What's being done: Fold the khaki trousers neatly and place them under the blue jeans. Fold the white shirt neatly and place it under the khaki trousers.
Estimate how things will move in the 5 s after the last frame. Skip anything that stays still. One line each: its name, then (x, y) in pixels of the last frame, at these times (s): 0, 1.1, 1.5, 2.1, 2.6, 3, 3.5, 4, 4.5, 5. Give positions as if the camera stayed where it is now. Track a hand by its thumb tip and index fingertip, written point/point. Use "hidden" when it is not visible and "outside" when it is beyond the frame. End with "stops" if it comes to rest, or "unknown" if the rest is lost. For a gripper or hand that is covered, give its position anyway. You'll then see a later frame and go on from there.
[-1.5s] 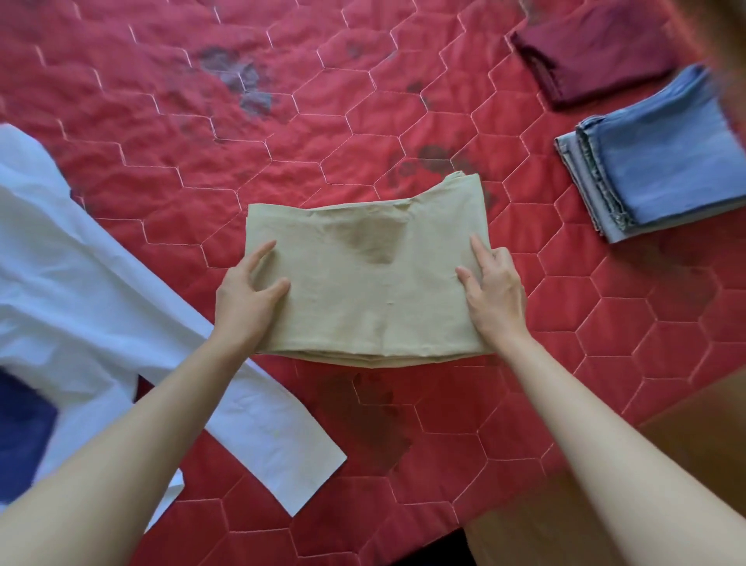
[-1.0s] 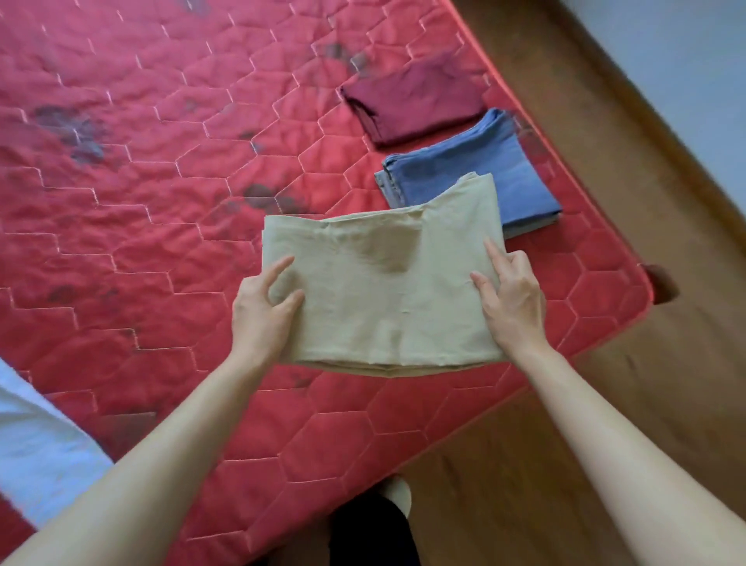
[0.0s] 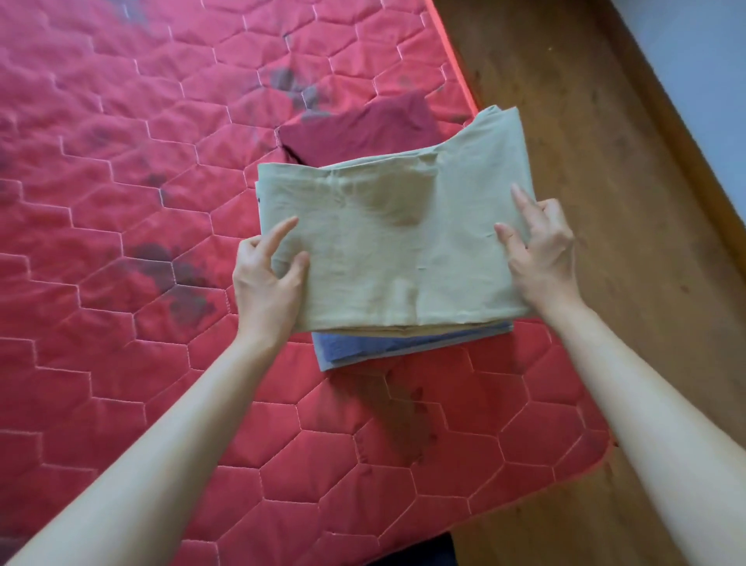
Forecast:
folded khaki trousers: (399, 239) (402, 284) (392, 271) stops
left hand: (302, 253)/(294, 216) (330, 306)/(320, 276) (413, 302)/(401, 272) (406, 261)/(400, 228) (327, 255)/(300, 225) (364, 301)/(344, 270) (239, 432)/(230, 413) outside outside outside
right hand: (498, 226)/(516, 187) (487, 268)/(496, 239) (414, 276)/(408, 248) (408, 256)/(400, 226) (491, 232)/(505, 206) (448, 289)/(449, 257) (366, 346)/(359, 333) outside outside outside

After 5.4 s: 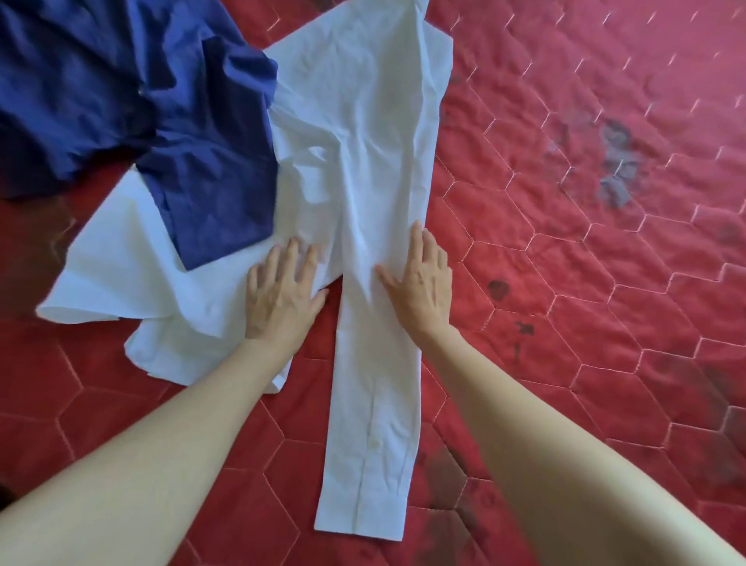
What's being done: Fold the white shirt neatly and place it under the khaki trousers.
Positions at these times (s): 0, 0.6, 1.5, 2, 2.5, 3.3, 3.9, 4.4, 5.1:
white long-sleeved shirt: (321, 198) (379, 276) (468, 431) (486, 395) (467, 376) hidden hidden hidden hidden
left hand: (318, 292)/(308, 250) (368, 360)/(377, 371) (528, 310)/(529, 261) (553, 211)/(512, 179) (491, 205)/(499, 180) unknown
right hand: (380, 265)/(421, 221) (567, 317)/(565, 323) (571, 343)/(604, 315) (569, 232)/(554, 216) (517, 227)/(516, 219) unknown

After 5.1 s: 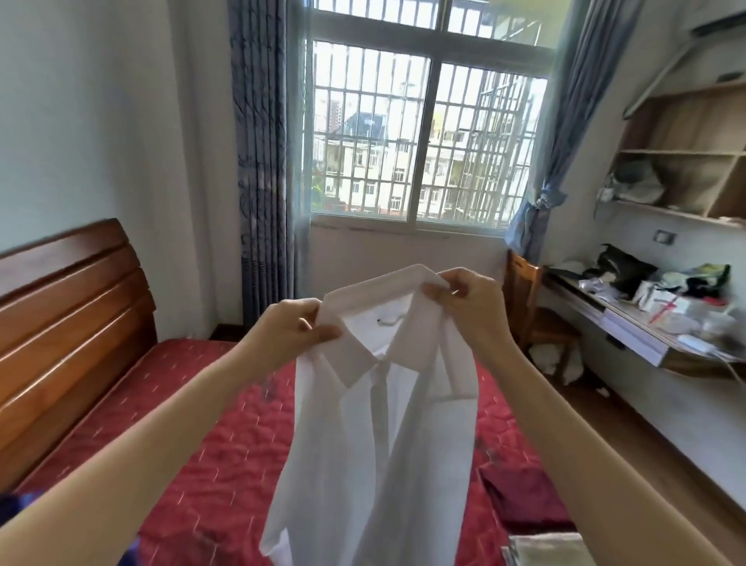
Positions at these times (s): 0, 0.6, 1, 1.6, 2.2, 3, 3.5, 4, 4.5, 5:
white long-sleeved shirt: (379, 455) (316, 440) (292, 449) (295, 477) (313, 443) (366, 418) (397, 445) (354, 458) (357, 429) (433, 380)
left hand: (340, 331)/(336, 328) (308, 278)/(321, 283) (284, 279)/(294, 282) (305, 307)/(300, 310) (263, 387)/(256, 388) (379, 437)/(339, 403) (357, 400)/(349, 399) (300, 385)/(295, 377) (326, 415)/(321, 415) (401, 410)/(390, 416)
right hand: (423, 286)/(428, 285) (326, 283)/(326, 268) (325, 325)/(287, 296) (298, 308)/(299, 290) (372, 291)/(376, 276) (371, 274)/(382, 262) (427, 282)/(438, 267) (419, 287)/(424, 277) (392, 262)/(397, 251) (450, 227)/(457, 216)

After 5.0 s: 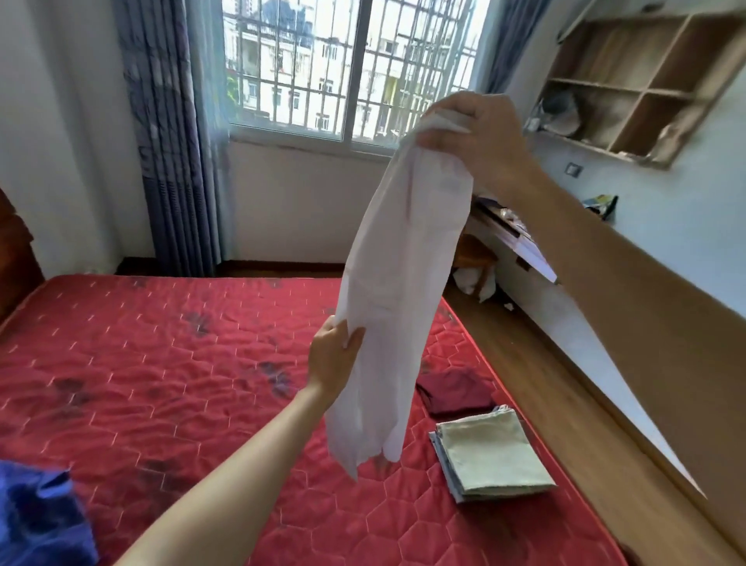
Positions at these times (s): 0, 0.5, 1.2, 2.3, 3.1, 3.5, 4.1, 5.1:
white long-sleeved shirt: (390, 298) (414, 360) (467, 502) (318, 435) (319, 457) (319, 457) (310, 459) (325, 469)
left hand: (356, 329)/(345, 336) (311, 344)/(311, 349) (343, 551)/(345, 542) (241, 398)/(237, 391) outside/(298, 550) (329, 534)/(310, 537) (284, 552)/(279, 565) outside
right hand: (418, 133)/(423, 121) (516, 229)/(524, 221) (602, 315)/(596, 297) (333, 323)/(343, 315) (355, 554)/(360, 533) outside/(354, 548) (362, 519)/(374, 504) (406, 565)/outside

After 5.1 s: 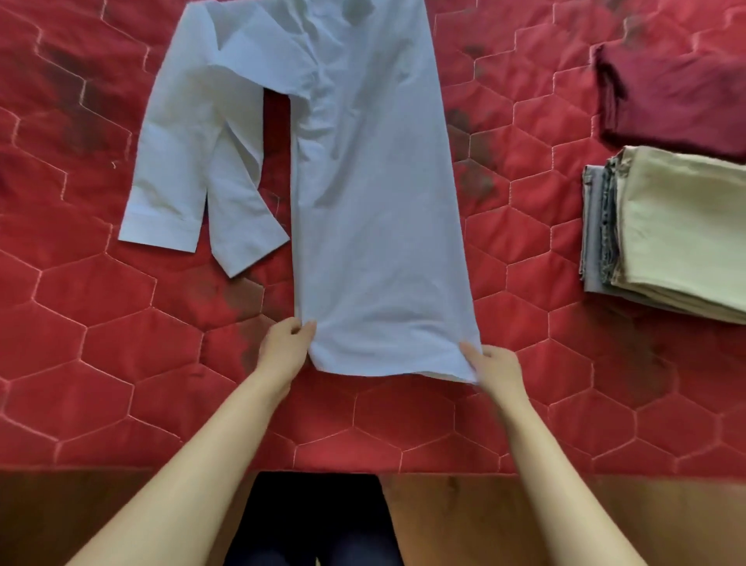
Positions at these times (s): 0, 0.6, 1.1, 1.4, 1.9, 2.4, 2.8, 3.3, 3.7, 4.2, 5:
white long-sleeved shirt: (367, 163) (370, 174) (367, 187) (368, 190) (367, 197) (364, 198) (357, 197) stops
left hand: (314, 320)/(313, 339) (319, 252)/(325, 263) (314, 296)/(324, 297) (312, 343)/(322, 348) (293, 359)/(295, 371) (277, 374)/(279, 374) (359, 343)/(358, 306) (310, 308)/(284, 274) (301, 251)/(289, 219) (339, 152)/(335, 121) (190, 254)/(175, 225)
right hand: (462, 341)/(474, 364) (441, 278)/(447, 297) (453, 318)/(453, 331) (449, 367)/(449, 374) (428, 379)/(434, 377) (431, 378)/(453, 374) (372, 347)/(373, 315) (418, 338)/(426, 307) (410, 280)/(421, 254) (367, 155)/(373, 125) (251, 255)/(265, 219)

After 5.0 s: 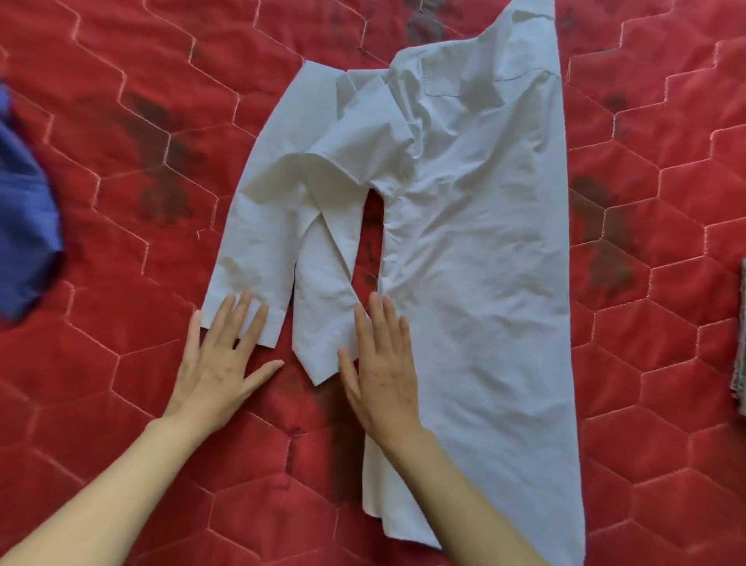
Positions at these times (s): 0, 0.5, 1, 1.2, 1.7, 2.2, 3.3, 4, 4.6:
white long-sleeved shirt: (466, 274) (466, 274) (445, 298) (431, 306) (421, 299) (421, 299) (423, 303) (271, 319) (315, 344)
left hand: (283, 350)/(262, 304) (230, 303)/(231, 307) (156, 327)/(155, 316) (82, 358)/(73, 350) outside (231, 351)/(256, 313) (266, 339)/(269, 330) outside outside/(15, 341)
right hand: (347, 349)/(364, 307) (258, 308)/(294, 303) (190, 363)/(188, 385) (112, 395)/(107, 410) (48, 415)/(72, 406) (312, 346)/(350, 327) (220, 387)/(218, 382) outside (46, 417)/(79, 411)

